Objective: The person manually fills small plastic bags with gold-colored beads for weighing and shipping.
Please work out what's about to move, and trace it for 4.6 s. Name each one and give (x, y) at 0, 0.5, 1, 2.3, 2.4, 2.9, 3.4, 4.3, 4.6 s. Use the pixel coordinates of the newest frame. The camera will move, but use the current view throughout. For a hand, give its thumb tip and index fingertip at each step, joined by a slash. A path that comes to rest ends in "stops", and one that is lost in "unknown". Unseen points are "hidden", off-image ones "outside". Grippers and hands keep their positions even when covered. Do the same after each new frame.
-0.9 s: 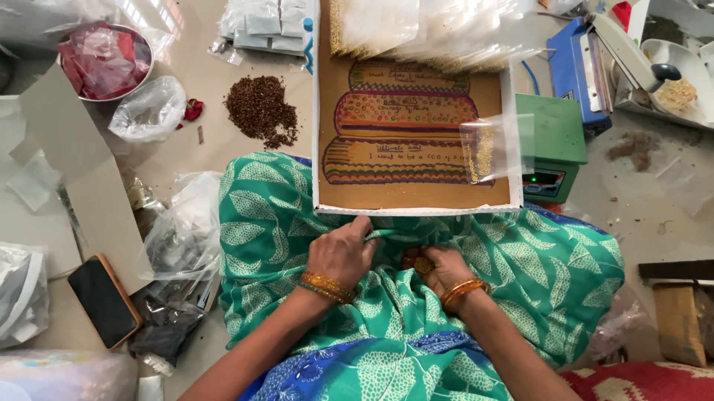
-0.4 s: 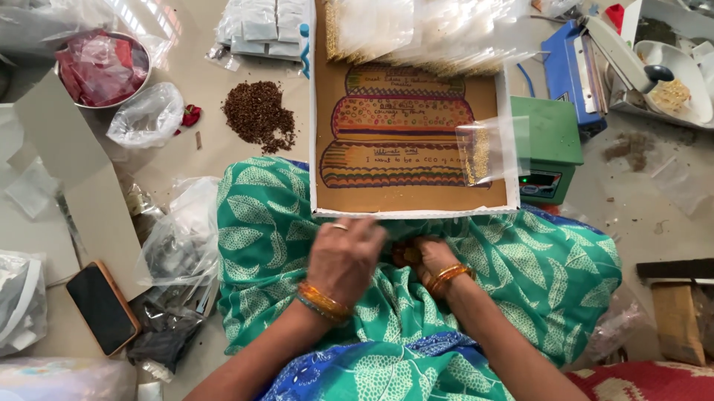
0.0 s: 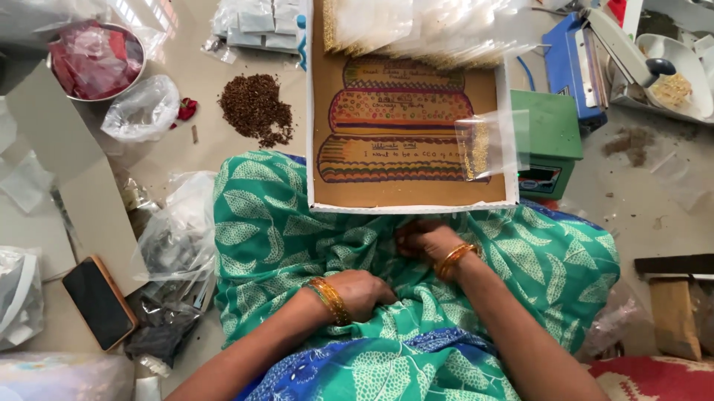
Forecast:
left hand: (369, 311)/(396, 305) (376, 281)/(394, 275) (364, 237)/(367, 233) (458, 292)/(448, 288) (476, 308)/(467, 302) (303, 223)/(308, 229) (369, 304)/(380, 251) (330, 281)/(314, 281) (316, 272)/(311, 270)
right hand: (404, 238)/(399, 233) (400, 242)/(393, 236) (414, 250)/(408, 242) (408, 263)/(394, 260) (394, 264)/(380, 261) (340, 285)/(326, 282) (348, 289)/(340, 286) (517, 213)/(514, 210) (518, 124)/(515, 121)

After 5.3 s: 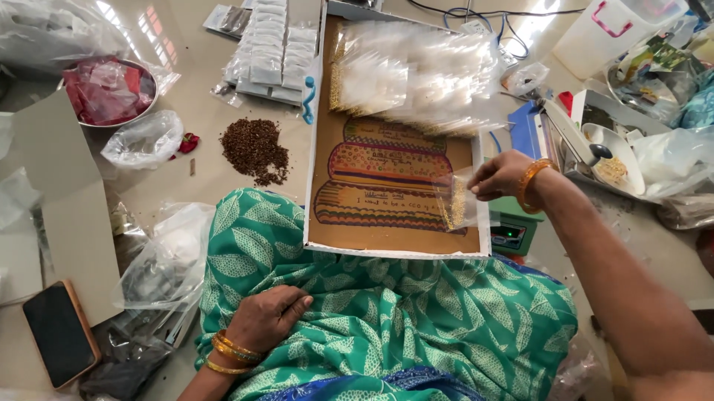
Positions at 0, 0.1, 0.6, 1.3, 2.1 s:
left hand: (309, 303)/(303, 301) (308, 303)/(303, 301) (309, 306)/(305, 302) (341, 344)/(338, 338) (383, 314)/(394, 300)
right hand: (477, 189)/(473, 186) (471, 191)/(467, 187) (467, 179)/(463, 177) (366, 344)/(363, 339) (401, 326)/(409, 318)

